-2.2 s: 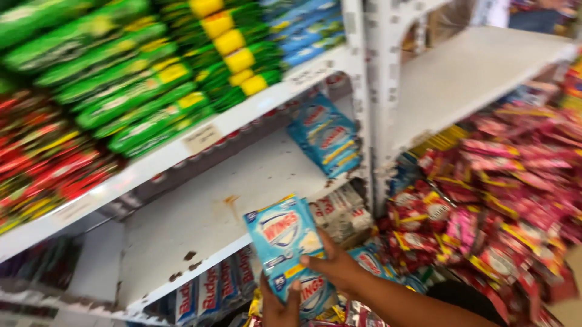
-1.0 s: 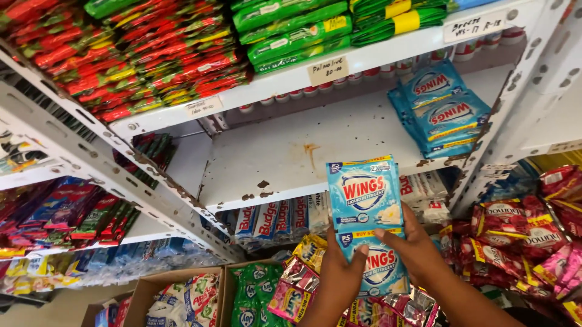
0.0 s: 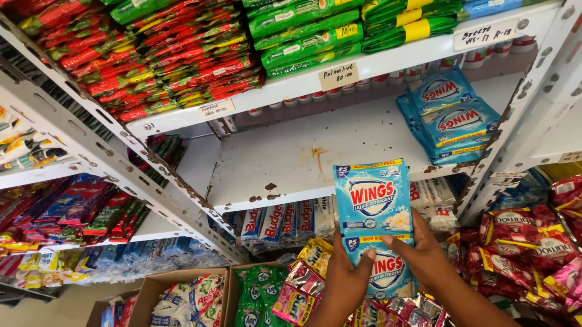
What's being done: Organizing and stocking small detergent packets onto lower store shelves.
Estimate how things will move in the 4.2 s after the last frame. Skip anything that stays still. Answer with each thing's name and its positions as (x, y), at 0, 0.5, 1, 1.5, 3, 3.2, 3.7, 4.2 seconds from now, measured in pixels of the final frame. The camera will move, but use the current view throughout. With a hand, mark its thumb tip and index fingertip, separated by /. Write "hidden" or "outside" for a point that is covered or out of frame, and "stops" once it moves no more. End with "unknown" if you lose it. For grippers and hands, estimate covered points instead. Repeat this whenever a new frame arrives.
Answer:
blue Wings detergent sachet bundle: (375, 231) (376, 230) (395, 207) (434, 112) (458, 110) stops
blue Wings detergent sachet bundle: (436, 269) (436, 269) (436, 269) (436, 269) (436, 269) (436, 269) (436, 269) (415, 265)
left hand: (372, 252)/(345, 225) (372, 251)/(344, 223) (379, 206)/(377, 191) (406, 89)/(399, 79) (418, 132)/(409, 126) (396, 191)/(402, 186) (364, 271)/(365, 272) (406, 281)/(400, 281)
right hand: (386, 238)/(390, 208) (385, 237)/(391, 207) (402, 221)/(418, 187) (443, 202)/(464, 168) (398, 228)/(410, 191) (397, 237)/(399, 204) (391, 247)/(387, 223) (399, 236)/(397, 215)

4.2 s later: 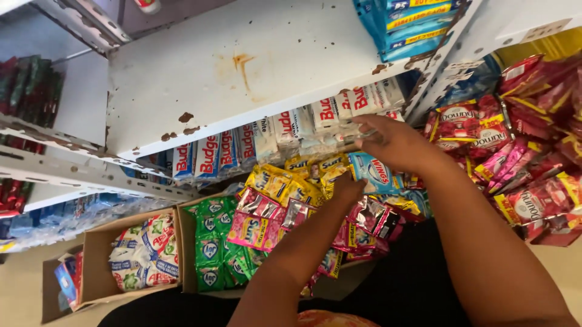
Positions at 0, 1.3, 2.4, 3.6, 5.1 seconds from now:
blue Wings detergent sachet bundle: (376, 174) (393, 195) (392, 192) (388, 152) (371, 150)
left hand: (366, 178)/(360, 180) (339, 230)/(337, 222) (338, 229)/(335, 224) (326, 170)/(327, 162) (324, 136)/(298, 97)
right hand: (359, 145)/(355, 121) (360, 159)/(354, 131) (358, 161)/(351, 133) (370, 190)/(342, 141) (381, 115)/(382, 81)

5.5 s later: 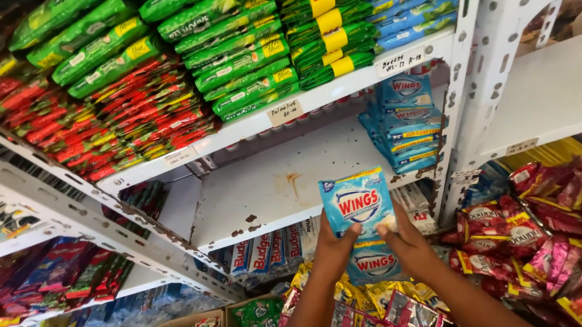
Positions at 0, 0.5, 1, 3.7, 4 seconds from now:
blue Wings detergent sachet bundle: (365, 227) (351, 211) (361, 190) (413, 106) (406, 108)
left hand: (360, 224)/(341, 201) (341, 204)/(326, 181) (351, 195)/(332, 170) (395, 108)/(382, 103) (387, 114)/(373, 111)
right hand: (380, 229)/(381, 201) (373, 245)/(383, 207) (401, 208)/(398, 200) unknown

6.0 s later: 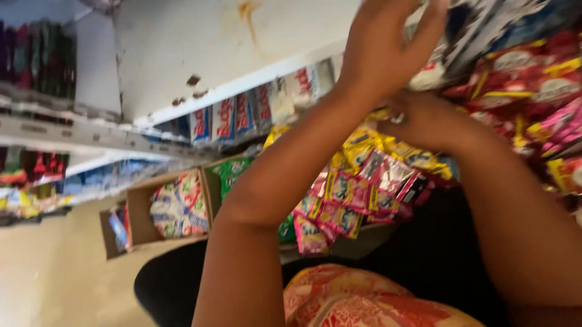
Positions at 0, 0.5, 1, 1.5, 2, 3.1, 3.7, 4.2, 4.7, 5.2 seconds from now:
pink Surf sachet strip: (350, 193) (351, 193) (354, 178) (294, 148) (286, 166) outside outside outside outside outside
right hand: (376, 130)/(373, 99) (370, 141)/(367, 106) (368, 163)/(353, 127) (346, 137)/(343, 135) (311, 173)/(314, 124) (208, 207)/(173, 167) unknown

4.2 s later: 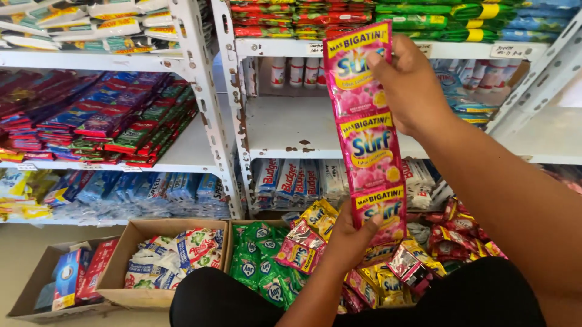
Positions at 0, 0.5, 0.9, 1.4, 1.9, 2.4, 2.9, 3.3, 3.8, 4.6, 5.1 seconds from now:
pink Surf sachet strip: (369, 145) (388, 179) (366, 213) (408, 168) (446, 125) (451, 84) (434, 103) (421, 117) stops
pink Surf sachet strip: (301, 249) (301, 249) (301, 249) (301, 249) (301, 249) (301, 249) (301, 249) (301, 249) (318, 257) (372, 238) (413, 233)
left hand: (379, 217)/(369, 193) (360, 208)/(362, 197) (328, 197)/(329, 197) (350, 202)/(329, 187) (379, 170)/(366, 154) (399, 135)/(388, 120) (398, 150)/(394, 136) (343, 243)/(338, 240) (288, 258)/(274, 260) (357, 273)/(359, 303) (303, 209)/(321, 203)
right hand: (369, 55)/(367, 48) (393, 120)/(402, 102) (378, 193)/(354, 188) (366, 205)/(365, 182) (387, 172)/(394, 150) (416, 148)/(416, 131) (413, 152)/(414, 137) (389, 203)/(385, 182) (349, 286)/(341, 273) (405, 207)/(422, 180) (487, 254)/(495, 230)

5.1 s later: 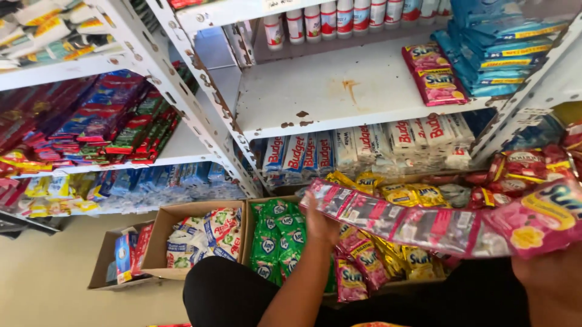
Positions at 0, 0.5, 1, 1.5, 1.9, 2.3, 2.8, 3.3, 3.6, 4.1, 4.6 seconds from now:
pink Surf sachet strip: (432, 225) (349, 233) (328, 230) (332, 230) (363, 238) (373, 218) (363, 224) (379, 178) (397, 134) (424, 61) (422, 80)
left hand: (308, 193)/(329, 183) (306, 201)/(312, 194) (296, 206)/(300, 203) (297, 202)/(292, 193) (352, 220)/(359, 213) (364, 220)/(360, 220) (360, 217)/(351, 199) (374, 178)/(359, 155) (396, 128)/(379, 91) (422, 55)/(417, 32) (423, 75)/(416, 69)
right hand: (534, 254)/(550, 223) (380, 227)/(397, 196) (361, 271)/(360, 233) (389, 257)/(399, 242) (395, 233)/(404, 218) (393, 217)/(389, 201) (369, 231)/(375, 212) (391, 181)/(404, 151) (413, 132)/(435, 92) (443, 107)/(462, 73) (439, 111)/(450, 88)

